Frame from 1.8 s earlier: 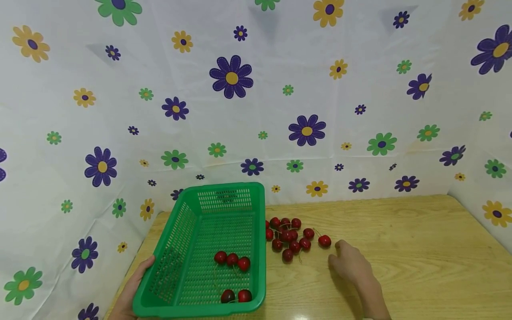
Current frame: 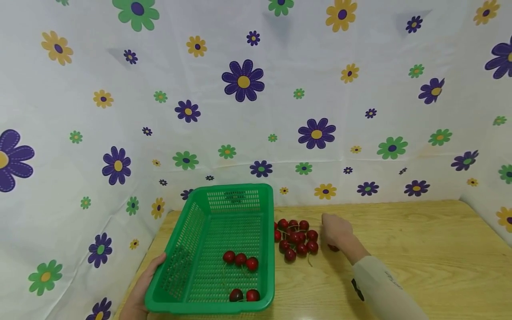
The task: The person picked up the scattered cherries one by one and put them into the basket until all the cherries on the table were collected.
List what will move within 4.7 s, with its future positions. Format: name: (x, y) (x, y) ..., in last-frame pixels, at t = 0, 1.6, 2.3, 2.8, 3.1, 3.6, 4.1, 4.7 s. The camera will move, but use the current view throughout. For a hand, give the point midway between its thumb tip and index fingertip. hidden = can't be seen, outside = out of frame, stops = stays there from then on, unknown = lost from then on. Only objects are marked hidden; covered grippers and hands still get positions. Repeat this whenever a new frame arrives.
red cherry: (334, 246) (286, 206) (245, 244) (243, 256) (242, 264) stops
right hand: (314, 226) (278, 197) (235, 233) (231, 242) (238, 247) (239, 248) (235, 250) (231, 239)

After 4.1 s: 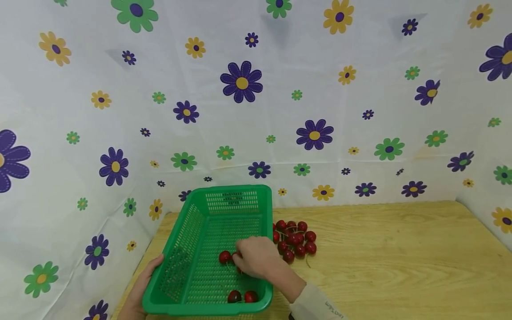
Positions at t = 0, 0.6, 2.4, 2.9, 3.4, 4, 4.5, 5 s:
right hand: (233, 251) (229, 240) (250, 253) (271, 241) (305, 230) (305, 236) (300, 248) (295, 264)

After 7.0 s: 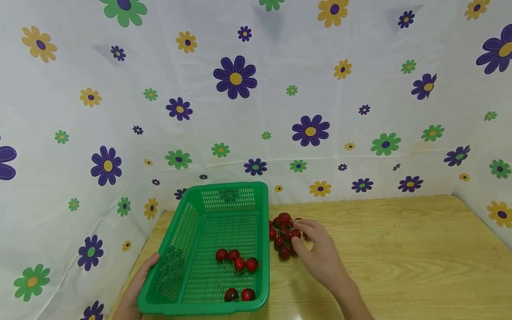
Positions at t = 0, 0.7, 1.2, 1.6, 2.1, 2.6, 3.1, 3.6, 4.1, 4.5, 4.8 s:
dark red cherry: (284, 220) (256, 236) (250, 249) (251, 252) (251, 281) stops
right hand: (282, 227) (258, 243) (251, 252) stops

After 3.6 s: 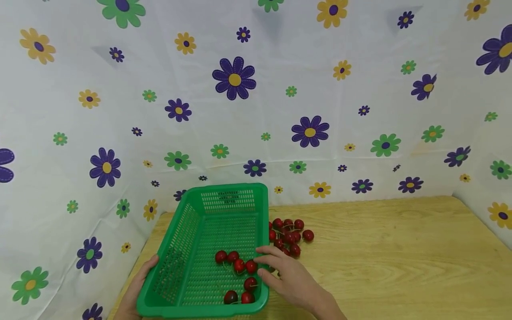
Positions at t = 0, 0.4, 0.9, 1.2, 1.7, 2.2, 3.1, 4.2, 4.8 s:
right hand: (248, 259) (248, 258) (249, 257) (249, 256) (248, 257) (248, 256) (267, 263) (273, 261) (280, 258)

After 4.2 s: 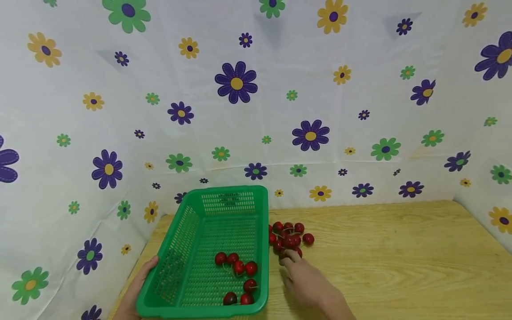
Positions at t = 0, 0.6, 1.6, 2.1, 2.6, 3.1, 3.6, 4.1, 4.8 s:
dark red cherry: (298, 252) (302, 250) (310, 254) (310, 256) (310, 257) (299, 248) (287, 239) (275, 228) (243, 257)
dark red cherry: (283, 256) (283, 256) (283, 256) (291, 258) stops
right hand: (273, 264) (280, 261) (286, 262) (291, 261) (293, 254) (284, 239) (273, 237) (256, 248) (224, 286)

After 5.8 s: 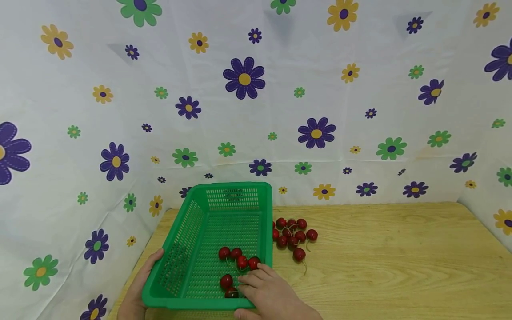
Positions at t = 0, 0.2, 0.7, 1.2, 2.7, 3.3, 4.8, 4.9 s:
right hand: (230, 291) (231, 291) (231, 292) (231, 292) (243, 268) (255, 258) (280, 260) (282, 259)

